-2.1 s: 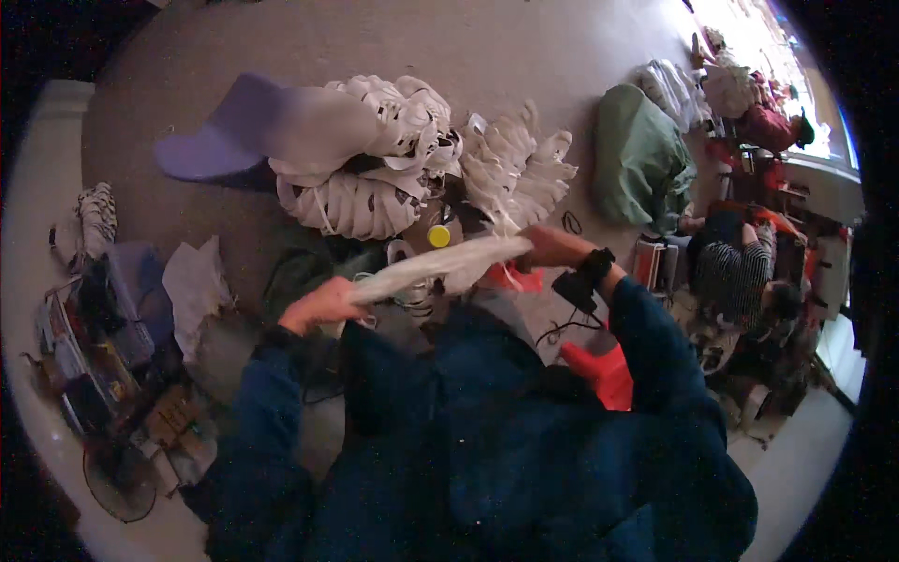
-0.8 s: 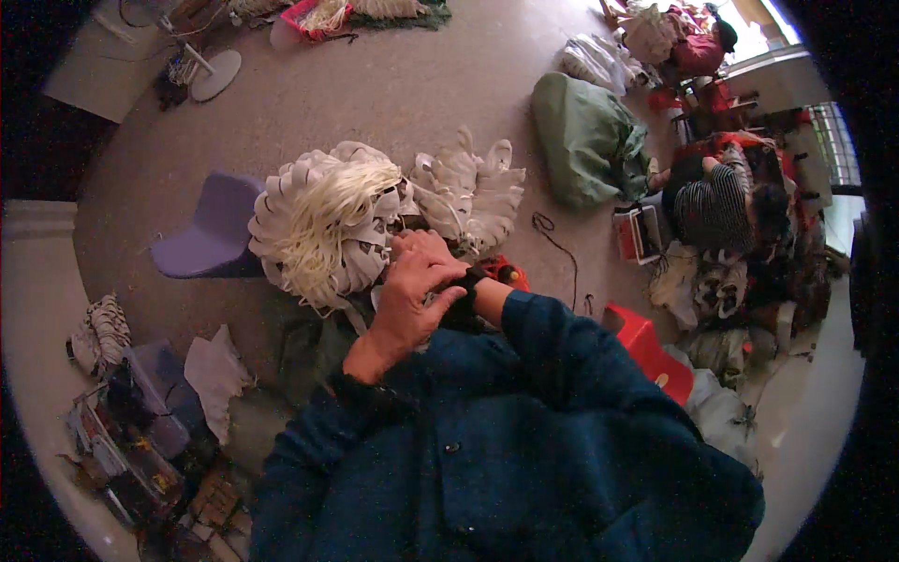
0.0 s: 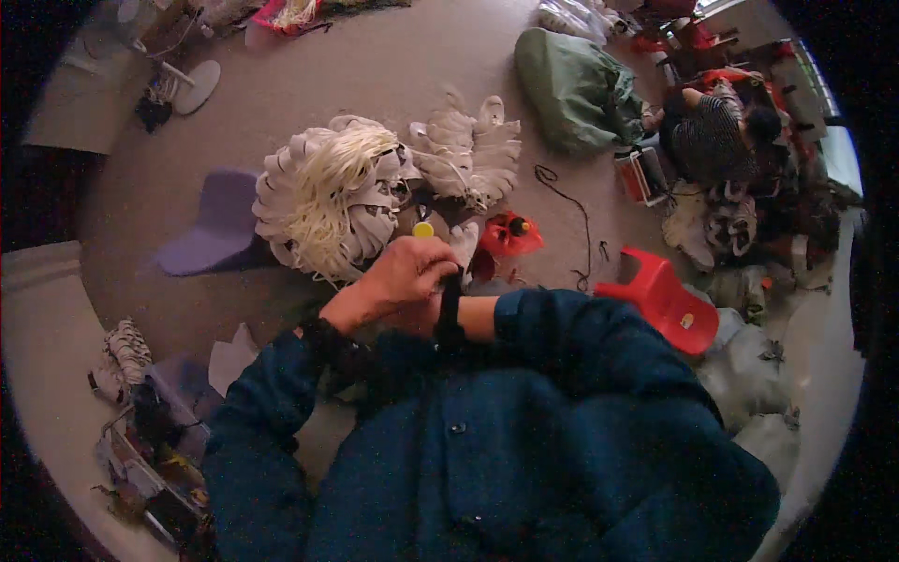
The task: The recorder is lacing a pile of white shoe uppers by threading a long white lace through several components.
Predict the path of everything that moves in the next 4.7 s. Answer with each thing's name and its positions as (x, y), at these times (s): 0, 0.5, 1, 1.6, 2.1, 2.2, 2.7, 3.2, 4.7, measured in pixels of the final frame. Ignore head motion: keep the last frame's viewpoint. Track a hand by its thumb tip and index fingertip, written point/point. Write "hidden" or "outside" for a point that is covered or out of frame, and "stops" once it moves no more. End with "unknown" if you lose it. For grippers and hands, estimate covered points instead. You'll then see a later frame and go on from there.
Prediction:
black wrist strap device: (449, 316) (499, 303) (501, 269) (508, 259) (492, 262) (492, 264) (523, 259) (536, 191) (516, 353)
black wrist strap device: (332, 348) (350, 316) (411, 374) hidden hidden hidden (410, 290) (440, 259) (415, 293)
left hand: (452, 272)/(456, 262) (473, 243)/(470, 242) (516, 280)/(504, 253) (518, 273)/(509, 254) (499, 260)/(489, 241) (502, 260)/(491, 241) (539, 249)/(531, 231) (549, 199)/(542, 196) (459, 285)/(453, 288)
right hand: (383, 322)/(371, 313) (431, 298)/(429, 293) (447, 238)/(451, 239) (451, 230)/(446, 225) (461, 255)/(446, 251) (473, 260)/(457, 256) (518, 283)/(504, 279) (546, 224)/(548, 202) (520, 351)/(519, 358)

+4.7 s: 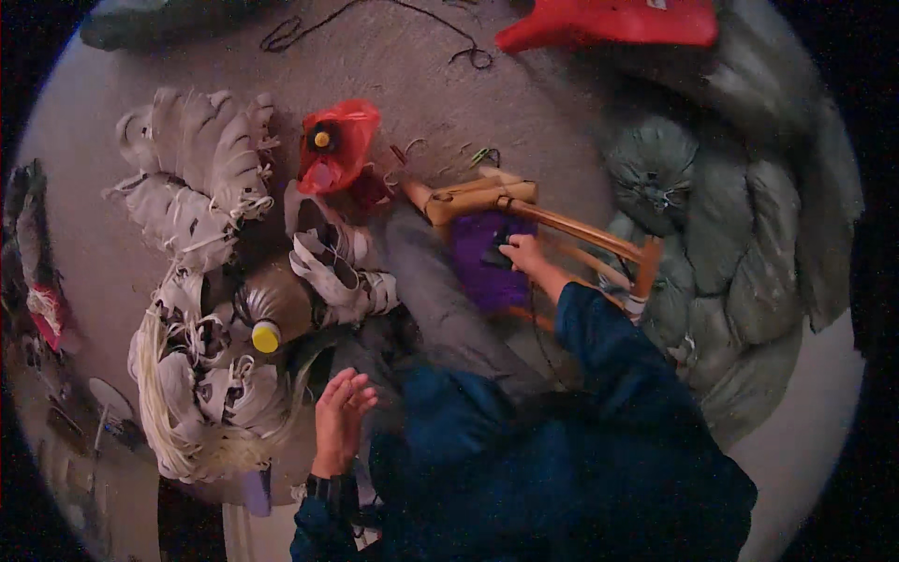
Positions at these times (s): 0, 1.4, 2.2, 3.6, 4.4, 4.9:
black wrist strap device: (333, 492) (375, 475) (328, 464) (379, 449) (343, 467) (377, 431)
left hand: (348, 380)/(351, 369) (386, 387)/(390, 380) (276, 333)/(280, 321) (401, 351)/(393, 342) (330, 348)/(341, 336) (397, 405)/(393, 388)
right hand: (500, 245)/(508, 251) (340, 491)/(325, 491) (341, 419)/(333, 414) (391, 479)/(384, 474) (352, 468)/(342, 454) (373, 415)/(377, 414)

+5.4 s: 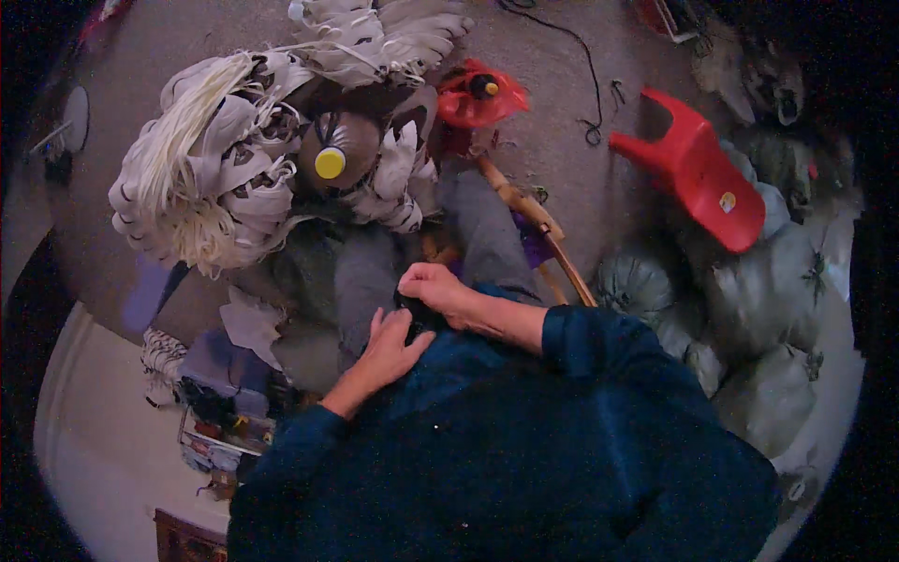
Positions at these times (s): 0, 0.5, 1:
black wrist strap device: (416, 312) (314, 297) (306, 295)
left hand: (425, 339)/(415, 317) (318, 297)/(315, 292) (309, 292)/(305, 299)
right hand: (398, 289)/(399, 289) (502, 248)/(498, 232) (519, 250)/(505, 227)

